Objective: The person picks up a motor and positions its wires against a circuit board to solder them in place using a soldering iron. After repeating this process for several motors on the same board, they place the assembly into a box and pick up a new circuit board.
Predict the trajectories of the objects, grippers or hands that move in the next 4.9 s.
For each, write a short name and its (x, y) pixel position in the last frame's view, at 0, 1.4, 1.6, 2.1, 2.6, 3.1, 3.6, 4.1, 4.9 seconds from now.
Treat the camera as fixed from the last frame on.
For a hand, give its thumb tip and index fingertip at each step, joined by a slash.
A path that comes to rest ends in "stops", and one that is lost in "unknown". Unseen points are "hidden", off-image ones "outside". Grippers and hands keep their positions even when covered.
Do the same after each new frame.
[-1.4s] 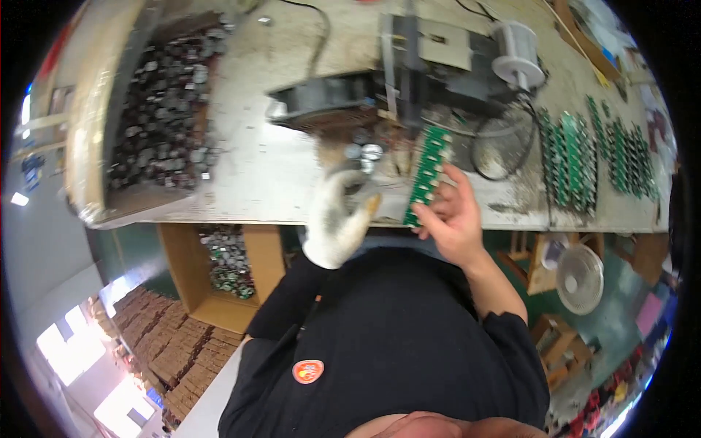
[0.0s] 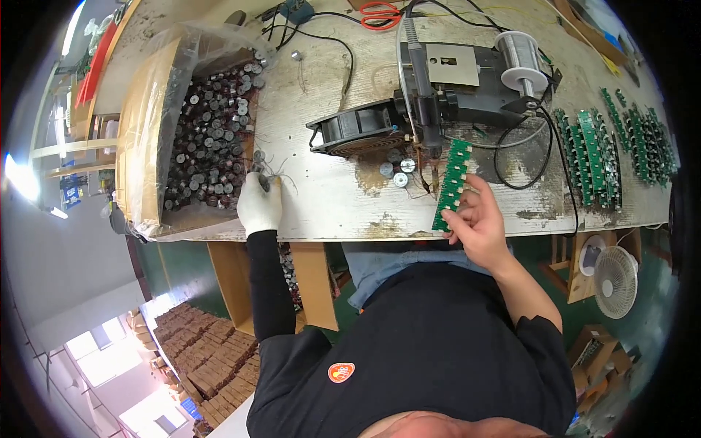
small round motor with wires: (264, 182) (321, 209) (333, 198) hidden hidden hidden hidden hidden (402, 191)
left hand: (276, 180)/(262, 180) (310, 205)/(303, 204) (316, 199)/(314, 191) (405, 213)/(407, 213) (423, 206)/(426, 210) (422, 204)/(425, 207) (423, 206)/(428, 208) (418, 201)/(428, 200) (417, 204)/(421, 202)

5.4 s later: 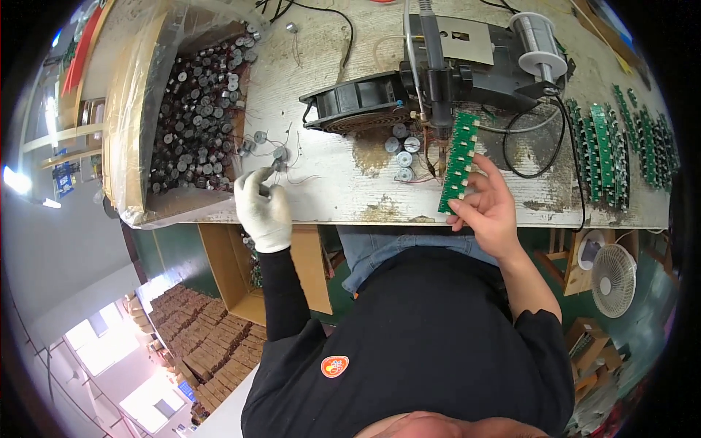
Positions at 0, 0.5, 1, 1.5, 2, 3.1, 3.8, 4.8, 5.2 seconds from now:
green circuit board strip: (459, 162) (457, 162) (457, 163) (453, 164) (453, 158) (455, 151) hidden (450, 154) (468, 147)
small round motor with wires: (278, 165) (286, 173) (327, 173) (385, 177) (387, 179) hidden hidden hidden (383, 160)
left hand: (275, 189)/(273, 172) (294, 168)/(293, 164) (312, 172)/(319, 163) (415, 205)/(419, 200) (423, 203)/(422, 199) (423, 194)/(421, 192) (422, 195)/(420, 193) (421, 191)/(417, 193) (395, 198)/(377, 169)

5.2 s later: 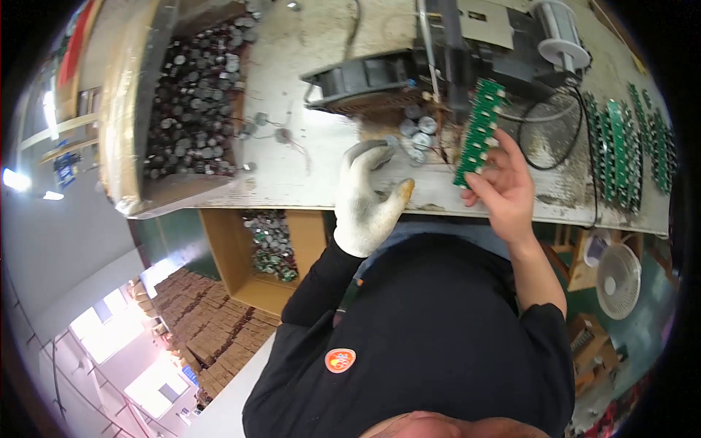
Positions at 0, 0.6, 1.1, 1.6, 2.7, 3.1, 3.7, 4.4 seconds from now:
green circuit board strip: (479, 132) (468, 132) (470, 132) (470, 129) (468, 123) stops
small round motor with wires: (283, 136) (280, 142) (314, 157) hidden hidden hidden hidden hidden
left hand: (401, 184)/(381, 154) (284, 149)/(288, 138) (291, 152)/(297, 144) (402, 179)/(401, 175) (433, 174)/(434, 171) (432, 171)/(434, 170) (435, 179)/(438, 180) (431, 174)/(436, 174)
right hand: (470, 180)/(488, 129) (464, 178)/(480, 128) (465, 178)/(480, 129) (465, 178)/(480, 127) (468, 166)/(475, 118) stops

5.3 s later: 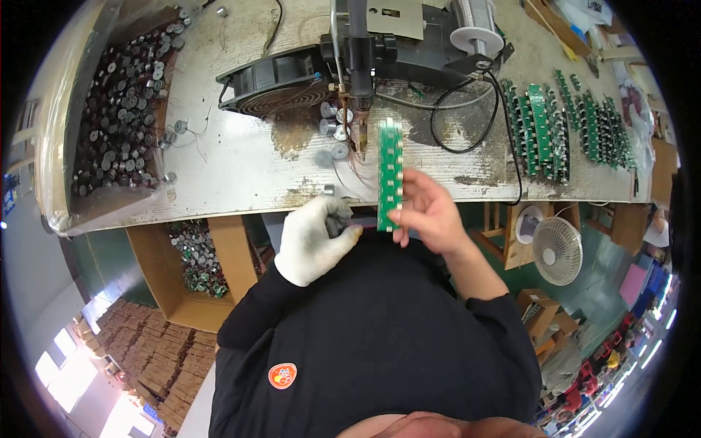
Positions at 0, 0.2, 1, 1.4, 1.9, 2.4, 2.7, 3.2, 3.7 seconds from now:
green circuit board strip: (390, 175) (375, 238) (204, 224) (175, 179) (174, 165) (179, 161) (174, 165) (171, 164) (180, 160)
left hand: (355, 226)/(345, 213) (355, 226)/(340, 220) (226, 225)/(231, 211) (195, 173)/(197, 159) (181, 173)/(185, 155) (176, 174)/(183, 157) (174, 177)/(179, 161) (171, 176)/(173, 160) (166, 183)/(175, 165)
right hand: (393, 216)/(389, 176) (376, 272)/(375, 242) (245, 197)/(245, 200) (202, 151)/(203, 160) (196, 140)/(195, 143) (193, 146)/(199, 140) (186, 143)/(190, 142) (178, 147)/(191, 135) (178, 156)/(182, 144)

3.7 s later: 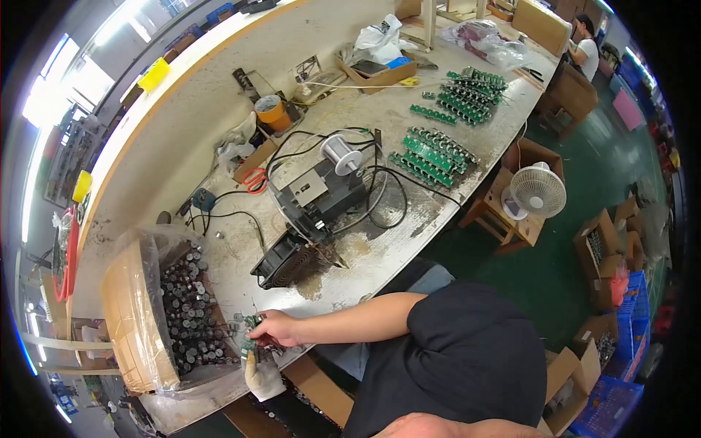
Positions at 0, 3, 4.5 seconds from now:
handful of small wired motors: hidden (201, 297) (250, 318)
left hand: (248, 355)/(248, 342) (211, 281)/(202, 287) (228, 336)/(217, 335)
right hand: (248, 335)/(246, 328) (389, 317)/(382, 311) (471, 120)/(473, 119)

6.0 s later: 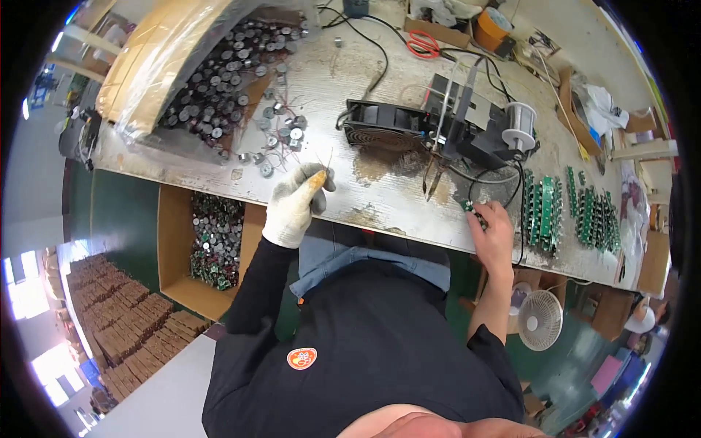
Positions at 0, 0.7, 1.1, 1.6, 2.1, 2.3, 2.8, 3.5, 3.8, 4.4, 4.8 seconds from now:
green circuit board strip: (473, 212) (425, 243) (398, 254) (386, 255) (397, 270) (443, 262) (487, 222) (426, 237) (420, 236) stops
small round motor with wires: hidden (341, 174) (358, 182) (360, 183) (360, 183) (358, 184) (360, 183) (374, 194) (376, 193) hidden hidden
left hand: (319, 173)/(329, 175) (368, 192)/(365, 187) (396, 211)/(393, 208) (390, 205)/(389, 206) (389, 204)/(389, 206) (388, 204)/(388, 208) (394, 207)/(392, 208) (410, 215)/(407, 215) (412, 213)/(408, 217) stops
right hand: (473, 217)/(478, 209) (430, 237)/(432, 230) (413, 238)/(421, 229) (381, 265)/(390, 247) (417, 272)/(412, 265) (465, 266)/(464, 259) (484, 231)/(491, 210) (428, 231)/(429, 214) (421, 232)/(423, 211) stops

